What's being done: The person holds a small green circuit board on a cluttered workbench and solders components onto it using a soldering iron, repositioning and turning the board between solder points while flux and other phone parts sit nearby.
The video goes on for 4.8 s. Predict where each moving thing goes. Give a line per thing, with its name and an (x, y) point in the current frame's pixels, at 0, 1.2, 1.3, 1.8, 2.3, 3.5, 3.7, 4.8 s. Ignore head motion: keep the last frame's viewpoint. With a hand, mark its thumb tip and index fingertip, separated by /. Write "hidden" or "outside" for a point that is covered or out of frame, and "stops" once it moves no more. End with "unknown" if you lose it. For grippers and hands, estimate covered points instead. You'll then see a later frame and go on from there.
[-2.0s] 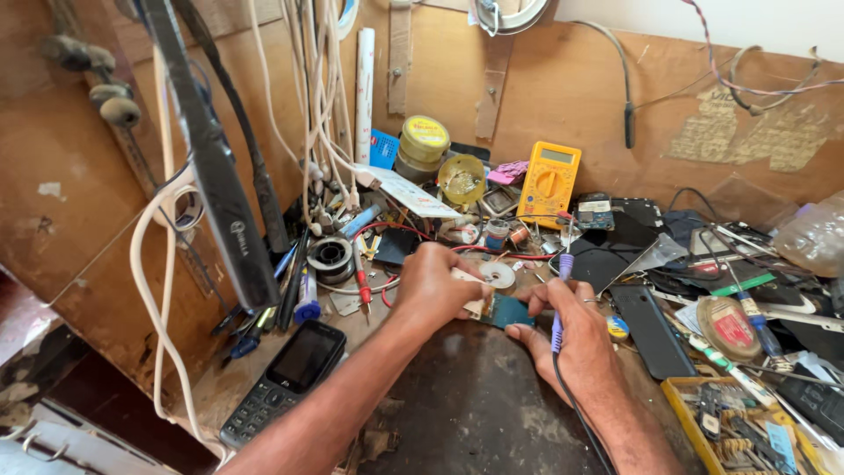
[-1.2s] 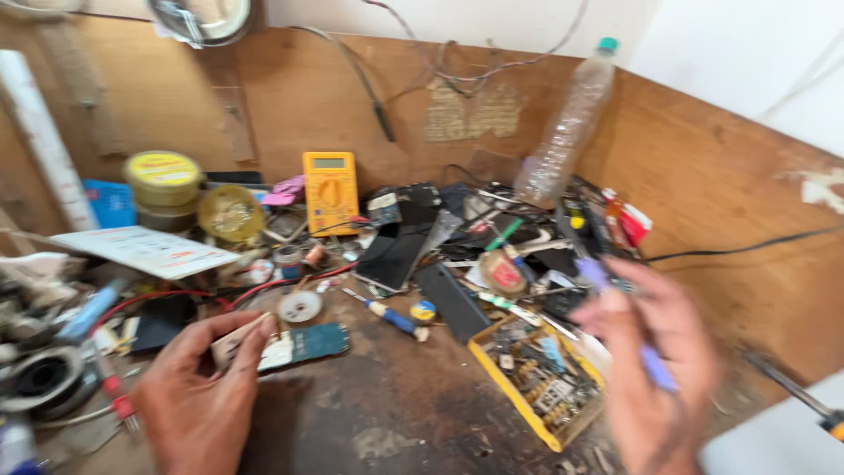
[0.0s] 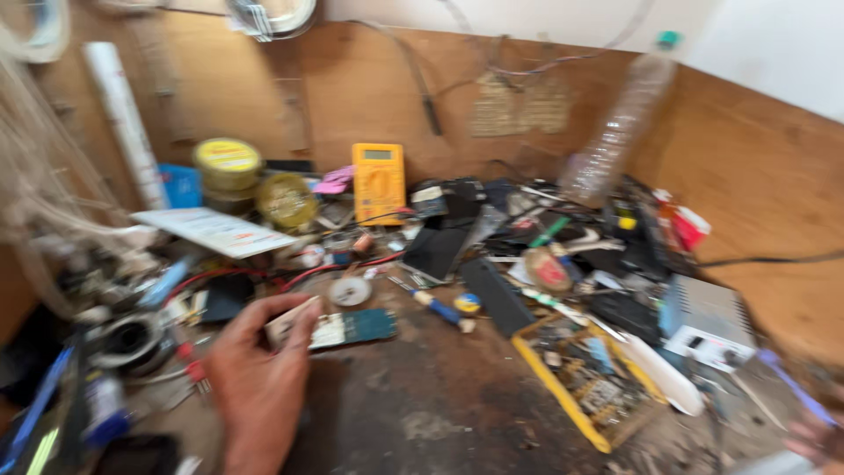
white-backed phone display with flex cable: (293, 322) (311, 329) (311, 330) (308, 332) (300, 331) (304, 328) (305, 331) (298, 316)
blue-handled screwdriver: (439, 309) (442, 309) (440, 311) (401, 318) (368, 314) (391, 322) stops
left hand: (311, 308)/(300, 304) (326, 314)/(312, 311) (326, 316)/(313, 314) (324, 313)/(310, 311) (316, 315)/(305, 315) (328, 330)/(299, 321) (328, 332)/(303, 325) (319, 314)/(310, 302)
right hand: (769, 385)/(781, 362) (466, 323)/(475, 307) (466, 322)/(472, 306) (406, 326)/(407, 311) (400, 322)/(397, 301) (409, 325)/(402, 312) (409, 328)/(400, 308) (394, 332)/(390, 310)

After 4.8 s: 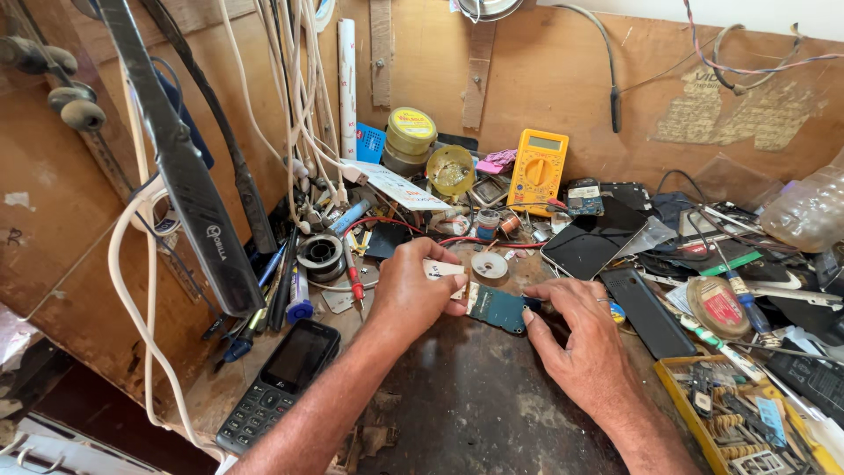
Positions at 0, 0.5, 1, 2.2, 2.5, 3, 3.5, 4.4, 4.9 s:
white-backed phone display with flex cable: (444, 273) (459, 272) (461, 278) stops
left hand: (463, 277)/(457, 264) (469, 287)/(459, 267) (460, 291)/(457, 277) (475, 289)/(458, 280) (479, 290)/(459, 283) (472, 290)/(456, 290) (468, 293)/(457, 284) (476, 292)/(451, 277) (475, 292)/(452, 278)
right hand: (529, 316)/(530, 294) (526, 319)/(530, 297) (525, 321)/(529, 295) (519, 326)/(526, 297) (521, 325)/(528, 296) (520, 327)/(528, 294) (511, 334)/(523, 296) stops

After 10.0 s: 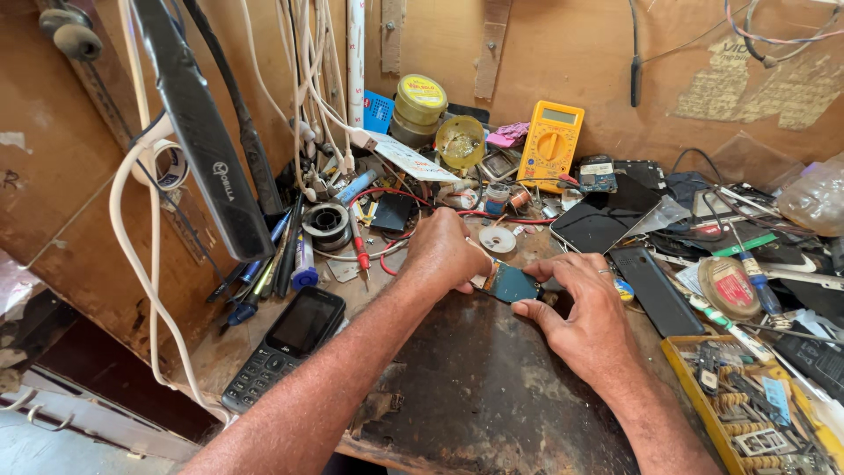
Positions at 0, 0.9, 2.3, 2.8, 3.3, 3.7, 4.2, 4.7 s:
purple soldering iron: hidden hidden outside outside (775, 384) (665, 326) (615, 322) (605, 326)
right hand: (513, 312)/(534, 273) (515, 310)/(534, 269) outside unknown

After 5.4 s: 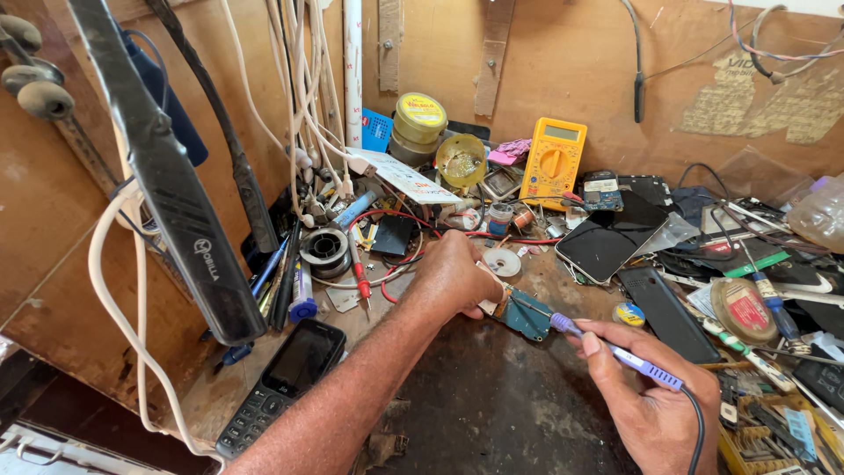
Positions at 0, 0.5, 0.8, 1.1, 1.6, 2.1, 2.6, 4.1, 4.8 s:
left hand: (502, 296)/(482, 285) (502, 296)/(482, 286) (501, 296)/(483, 284) (502, 295)/(482, 285) (503, 296)/(483, 286) (500, 299)/(483, 289) (499, 299)/(483, 287) (487, 305)/(480, 284) (487, 307)/(481, 284)
right hand: (592, 344)/(587, 325) (594, 342)/(591, 326) (595, 344)/(589, 326) (590, 346)/(585, 328) (588, 349)/(586, 335) (591, 351)/(588, 335) (585, 354)/(582, 337) stops

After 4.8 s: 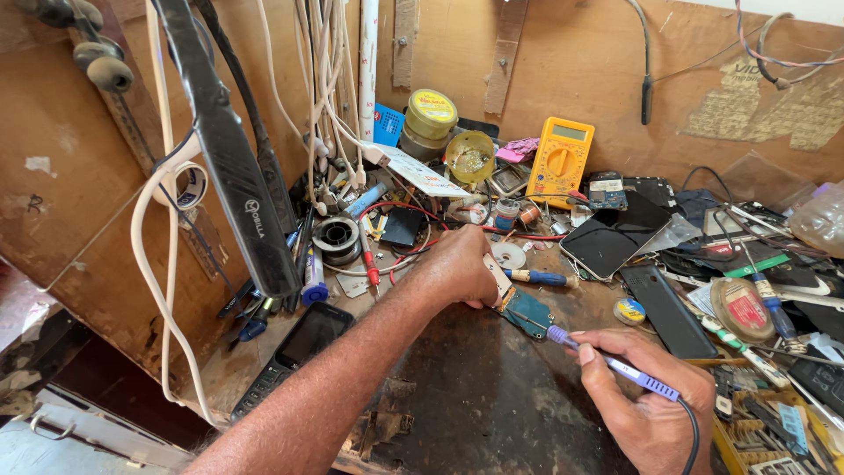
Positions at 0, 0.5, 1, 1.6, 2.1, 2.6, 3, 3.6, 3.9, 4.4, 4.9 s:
purple soldering iron: (611, 362) (610, 364) (612, 362) (612, 360) (613, 358) (614, 358) (630, 353) (628, 344) stops
white-backed phone display with flex cable: (496, 274) (495, 274) (496, 272) (496, 274) (495, 273) (495, 272) (493, 273) (483, 277) (485, 284) stops
left hand: (491, 302)/(485, 279) (492, 302)/(487, 279) (491, 301)/(486, 280) (491, 302)/(487, 279) (491, 302)/(487, 279) (491, 302)/(488, 278) (489, 300)/(484, 279) (485, 300)/(490, 259) (487, 319)/(499, 276) (494, 324)/(494, 271) (499, 294)/(493, 272)
right hand: (587, 352)/(583, 338) (586, 352)/(581, 339) (588, 350)/(584, 336) (589, 349)/(585, 334) (587, 349)/(585, 332) (590, 347)/(585, 331) (609, 340)/(604, 323) (609, 331)/(608, 311) (615, 328)/(609, 303) (614, 327)/(608, 301) (601, 330)/(604, 308)

